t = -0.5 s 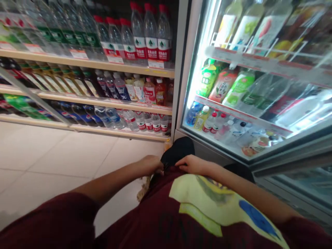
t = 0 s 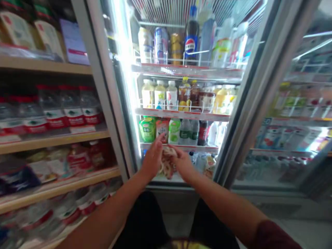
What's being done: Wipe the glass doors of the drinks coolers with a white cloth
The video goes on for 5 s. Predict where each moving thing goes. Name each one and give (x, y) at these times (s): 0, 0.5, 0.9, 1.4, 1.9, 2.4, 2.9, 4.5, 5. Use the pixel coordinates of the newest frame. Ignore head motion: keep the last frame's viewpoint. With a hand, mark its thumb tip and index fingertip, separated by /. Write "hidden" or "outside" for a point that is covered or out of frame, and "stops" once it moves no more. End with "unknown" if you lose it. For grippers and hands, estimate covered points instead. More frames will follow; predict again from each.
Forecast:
white patterned cloth: (168, 160) (197, 114) (187, 115) (216, 98) (211, 97) (190, 107) (185, 108) (192, 92) (201, 93)
left hand: (159, 144)/(163, 136) (159, 117)/(154, 103) (159, 118)/(154, 105) stops
right hand: (170, 151)/(166, 144) (188, 127)/(186, 116) (183, 126)/(175, 114) (203, 111)/(198, 97) (196, 110)/(197, 95) (187, 117)/(184, 104) (184, 117)/(178, 106) (191, 108)/(188, 97) unknown

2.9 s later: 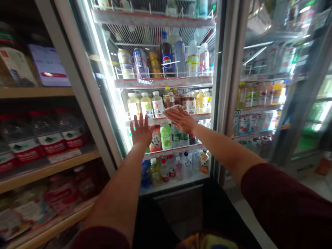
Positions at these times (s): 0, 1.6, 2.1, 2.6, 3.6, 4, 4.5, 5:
white patterned cloth: (174, 112) (176, 98) (185, 98) (192, 98) (185, 124) (181, 122) (168, 115) (161, 116)
right hand: (174, 120)/(167, 111) (178, 111)/(174, 102) unknown

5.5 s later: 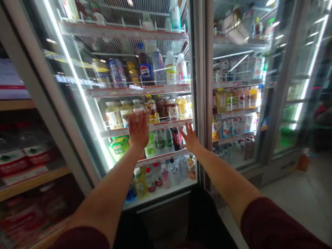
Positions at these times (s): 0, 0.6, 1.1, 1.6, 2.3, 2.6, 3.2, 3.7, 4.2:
white patterned cloth: (140, 116) (164, 134) (159, 135) (151, 133) (154, 137) (128, 122) (130, 137) (150, 133) (137, 129)
left hand: (149, 130)/(151, 118) (157, 140)/(167, 133) (153, 142)/(166, 136) (144, 141)/(157, 134) (153, 143)/(157, 133) (138, 134)/(135, 122) (133, 144)/(133, 132) (148, 136)/(154, 128) (141, 138)/(146, 128)
right hand: (183, 147)/(179, 126) (182, 146)/(178, 126) (177, 133)/(174, 122) (185, 135)/(174, 122) stops

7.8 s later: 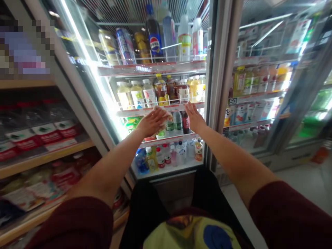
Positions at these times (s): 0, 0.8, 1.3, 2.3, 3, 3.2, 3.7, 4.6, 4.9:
white patterned cloth: (161, 116) (149, 120) (163, 121) (179, 94) (175, 115) (181, 100) (165, 103) (173, 101) (172, 98)
left hand: (159, 121)/(163, 111) (153, 121)/(150, 110) (162, 125)/(166, 116) (156, 127)/(156, 115) (156, 134)/(151, 121) (156, 134)/(151, 121) (148, 137)/(147, 124) (150, 122)/(145, 110) (150, 122)/(144, 110)
right hand: (192, 120)/(185, 106) (192, 121)/(185, 107) (192, 122)/(185, 107) (181, 101)/(177, 90) (179, 118)/(169, 111) (181, 111)/(172, 98) (167, 112)/(157, 102) (173, 111)/(168, 97) (171, 111)/(165, 97)

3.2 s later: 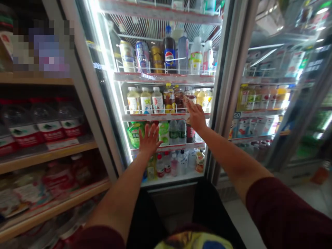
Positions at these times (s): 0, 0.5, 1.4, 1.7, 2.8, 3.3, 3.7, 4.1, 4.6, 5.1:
white patterned cloth: (189, 109) (174, 110) (182, 109) (181, 106) (175, 133) (177, 129) (173, 129) (173, 130) (172, 127) (160, 122)
left hand: (161, 140)/(158, 126) (152, 143)/(154, 130) (156, 127)/(153, 115) stops
right hand: (188, 120)/(181, 106) (175, 119)/(166, 109) (181, 119)/(178, 105) (179, 119)/(175, 104) (181, 134)/(171, 128) (182, 131)/(171, 127) (178, 132)/(167, 126) (179, 130)/(169, 125) (175, 129)/(163, 123) (164, 127)/(152, 121)

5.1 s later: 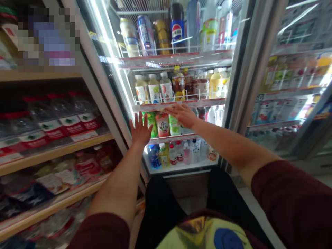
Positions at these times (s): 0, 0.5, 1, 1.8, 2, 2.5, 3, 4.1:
white patterned cloth: (171, 111) (163, 84) (169, 66) (207, 84) (207, 105) (214, 115) (200, 110) (183, 100)
left hand: (152, 124)/(145, 113) (152, 125)/(145, 113) (152, 125)/(145, 114) (156, 120)/(150, 110) (166, 114)/(160, 102) stops
right hand: (176, 115)/(163, 109) (168, 96)/(156, 86) (168, 82)/(161, 67) (204, 97)/(199, 83) (210, 105)/(200, 101) (217, 119)/(209, 110) (202, 116)/(193, 110) (186, 111)/(179, 103)

